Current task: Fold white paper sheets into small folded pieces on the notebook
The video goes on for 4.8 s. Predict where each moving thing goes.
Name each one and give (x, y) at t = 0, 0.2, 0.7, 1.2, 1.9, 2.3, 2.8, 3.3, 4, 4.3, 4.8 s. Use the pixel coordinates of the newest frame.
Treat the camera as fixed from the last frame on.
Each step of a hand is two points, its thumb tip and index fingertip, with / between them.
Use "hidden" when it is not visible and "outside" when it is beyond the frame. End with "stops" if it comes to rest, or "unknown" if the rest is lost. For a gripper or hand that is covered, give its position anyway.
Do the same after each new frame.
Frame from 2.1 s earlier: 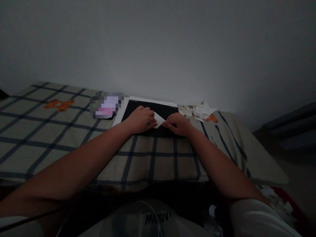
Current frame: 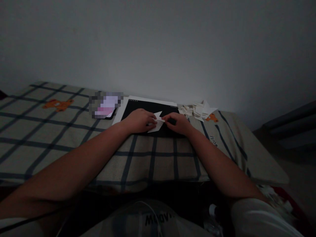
small folded white paper: (157, 122) (157, 122) (157, 122) (158, 122) (159, 122) (159, 122) (161, 122) (163, 123) (184, 106) (199, 105) (199, 108)
left hand: (155, 126)/(157, 125) (155, 126)/(156, 125) (154, 126)/(157, 123) (154, 126)/(157, 125) (155, 126)/(158, 126) (156, 125)/(157, 125) (158, 125)/(158, 126) (156, 127)/(161, 127) (181, 111)/(178, 112) (192, 106)/(190, 100) (193, 107)/(194, 106)
right hand: (167, 124)/(165, 122) (168, 126)/(165, 126) (168, 127)/(162, 125) (165, 124)/(163, 125) (165, 122)/(167, 124) (166, 121)/(168, 124) (170, 114)/(169, 119) (166, 119)/(167, 119) (191, 111)/(189, 113) (208, 110)/(207, 106) (207, 110)/(203, 109)

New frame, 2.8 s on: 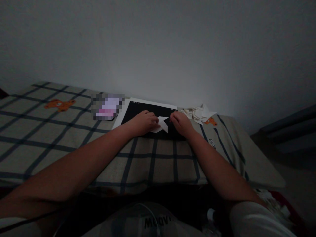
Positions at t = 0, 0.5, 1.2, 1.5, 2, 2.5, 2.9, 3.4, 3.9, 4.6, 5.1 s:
small folded white paper: (161, 124) (163, 125) (182, 109) (196, 108) (197, 111) (196, 114) (200, 111) stops
left hand: (158, 127)/(158, 128) (156, 129)/(161, 130) (181, 114)/(178, 115) (192, 110)/(190, 103) (193, 110)/(194, 109) (196, 114)/(193, 114) (198, 108)/(200, 105) (157, 123)/(158, 121) (144, 137)/(145, 128) (140, 132)/(143, 125) (138, 132)/(140, 130)
right hand: (171, 117)/(169, 121) (167, 122)/(167, 122) (191, 115)/(189, 116) (207, 114)/(206, 109) (206, 114)/(202, 112) (203, 117)/(200, 116) (211, 110)/(208, 110) (165, 123)/(163, 120) (153, 137)/(153, 128) (163, 122)/(158, 121) (161, 124)/(157, 123)

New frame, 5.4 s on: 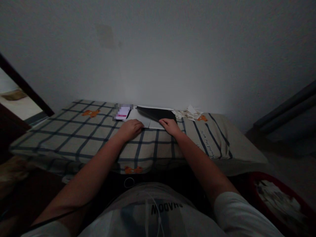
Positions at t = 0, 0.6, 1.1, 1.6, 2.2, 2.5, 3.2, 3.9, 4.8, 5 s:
white paper sheet: (142, 119) (132, 112) (150, 115) (152, 112) (155, 114) (155, 114) (155, 113) (156, 113) (157, 115) (156, 121)
left hand: (142, 128)/(143, 128) (122, 98)/(127, 94) (151, 120)/(154, 118) (157, 120)/(157, 120) (151, 121)/(150, 122) (153, 120)/(150, 123) (153, 121)/(151, 119) (147, 114)/(149, 114) (151, 117)/(153, 110) (153, 121)/(156, 110)
right hand: (160, 122)/(158, 122) (156, 128)/(156, 126) (166, 115)/(164, 116) (160, 122)/(159, 122) (165, 122)/(163, 121) (164, 121)/(163, 123) (166, 120)/(165, 120) (165, 122)/(165, 123) (161, 120)/(161, 121) (159, 120)/(159, 120)

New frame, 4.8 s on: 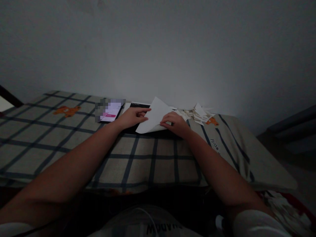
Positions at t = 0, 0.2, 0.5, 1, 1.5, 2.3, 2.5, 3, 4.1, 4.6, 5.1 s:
white paper sheet: (156, 117) (155, 126) (157, 132) (164, 127) (158, 134) (155, 133) (155, 131) (152, 134) (150, 132) (151, 124) (150, 120)
left hand: (149, 119)/(151, 109) (150, 126)/(155, 110) (148, 130)/(156, 115) (150, 113)/(149, 105) (149, 114)/(144, 103) (148, 112)/(147, 106) (153, 117)/(154, 110) (152, 131)/(157, 121) (151, 128)/(154, 123) (150, 121)/(155, 118) (148, 124)/(152, 123)
right hand: (161, 125)/(161, 126) (158, 125)/(159, 124) (159, 127)/(160, 127) (166, 116)/(166, 117) (160, 124)/(160, 123) (159, 123)/(165, 125) (161, 121)/(166, 125) (160, 125)/(163, 128) (163, 127)/(165, 128) (161, 128)/(157, 124) (166, 123)/(161, 117)

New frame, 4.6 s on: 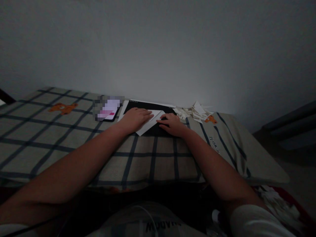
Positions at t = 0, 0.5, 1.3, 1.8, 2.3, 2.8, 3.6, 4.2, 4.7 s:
white paper sheet: (150, 122) (149, 118) (151, 118) (151, 118) (150, 116) stops
left hand: (149, 119)/(154, 116) (147, 122)/(151, 121) (147, 124)/(151, 121) (147, 123)/(150, 113) (145, 118)/(147, 113) (145, 118)/(146, 113) (145, 116)/(144, 109) stops
right hand: (160, 126)/(156, 122) (164, 121)/(160, 115) (165, 122)/(158, 117) (165, 122)/(158, 119) (166, 120)/(158, 116) (166, 119)/(158, 115) (166, 122)/(156, 120) (167, 120)/(164, 119) (167, 119)/(165, 119)

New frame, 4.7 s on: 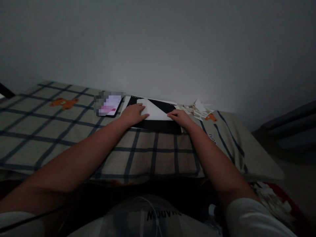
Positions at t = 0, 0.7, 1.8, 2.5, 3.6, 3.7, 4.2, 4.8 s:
left hand: (149, 115)/(145, 108) (146, 116)/(143, 107) (145, 116)/(142, 107) (145, 116)/(143, 107) (145, 116)/(143, 107) (145, 116)/(144, 107) (145, 117)/(144, 105) (147, 116)/(150, 119)
right hand: (168, 116)/(166, 116) (166, 117)/(163, 117) (170, 120)/(165, 118) (169, 121)/(165, 119) (169, 121)/(163, 118) (168, 121)/(162, 120) (167, 121)/(162, 121) (168, 121)/(164, 123)

